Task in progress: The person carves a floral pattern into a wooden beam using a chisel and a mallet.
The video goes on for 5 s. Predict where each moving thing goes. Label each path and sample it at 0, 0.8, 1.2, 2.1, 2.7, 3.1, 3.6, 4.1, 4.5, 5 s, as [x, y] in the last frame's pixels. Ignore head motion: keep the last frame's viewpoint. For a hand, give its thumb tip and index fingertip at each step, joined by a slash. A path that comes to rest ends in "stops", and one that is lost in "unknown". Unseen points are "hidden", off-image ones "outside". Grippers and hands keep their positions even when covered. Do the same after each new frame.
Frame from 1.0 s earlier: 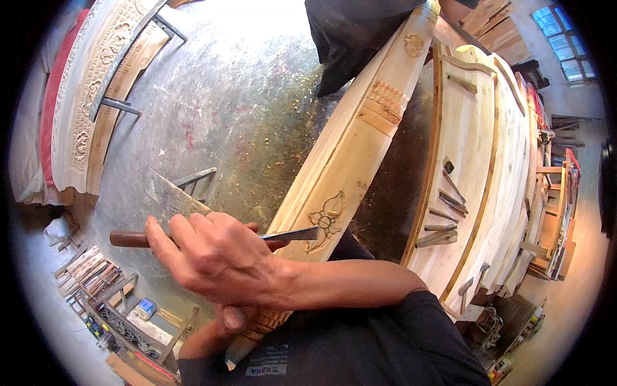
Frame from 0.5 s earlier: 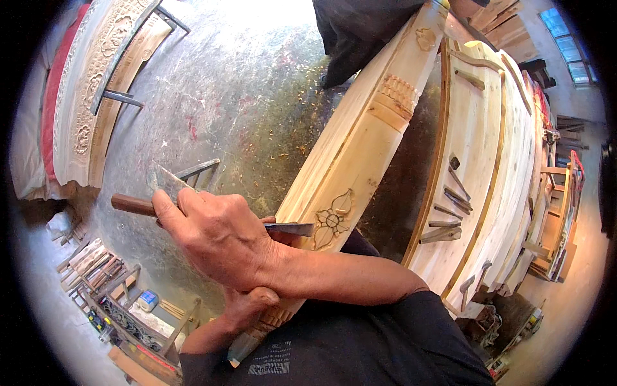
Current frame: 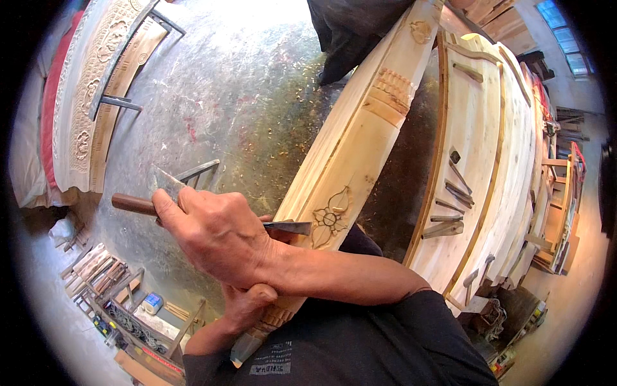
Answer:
wooden-handled carving chisel: [212, 215] [223, 179] [222, 266] [259, 290] [260, 288] [261, 288] [265, 286] [264, 283] [263, 286] [254, 293]
left hand: [272, 291]/[257, 228] [273, 261]/[257, 209] [188, 310]/[220, 269] [161, 347]/[217, 302] [170, 341]/[219, 290] [171, 344]/[226, 293] [180, 341]/[230, 289] [172, 330]/[232, 282] [154, 357]/[200, 281] [146, 360]/[190, 294]
right hand: [181, 223]/[170, 198] [189, 174]/[186, 140] [194, 296]/[183, 274] [244, 322]/[242, 310] [247, 320]/[242, 308] [249, 321]/[248, 310] [254, 318]/[250, 307] [255, 313]/[245, 301] [250, 314]/[241, 301] [242, 319]/[226, 308]

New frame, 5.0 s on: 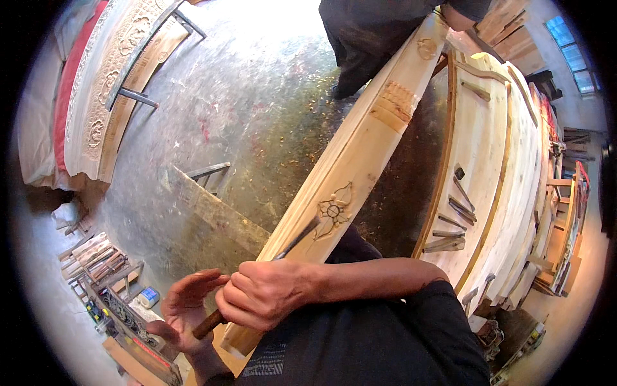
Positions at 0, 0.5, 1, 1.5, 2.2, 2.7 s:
wooden-handled carving chisel: [256, 279] [263, 271] [313, 287] [416, 268] [474, 201] [452, 199]
left hand: [138, 331]/[194, 274] [158, 323]/[218, 273] [179, 281]/[223, 264] [350, 285]/[363, 230] [345, 303]/[349, 292] [327, 286]/[318, 262]
right hand: [241, 303]/[227, 290] [248, 298]/[238, 284] [275, 314]/[263, 304] [386, 277]/[407, 251] [487, 188]/[467, 183] [452, 190]/[440, 190]

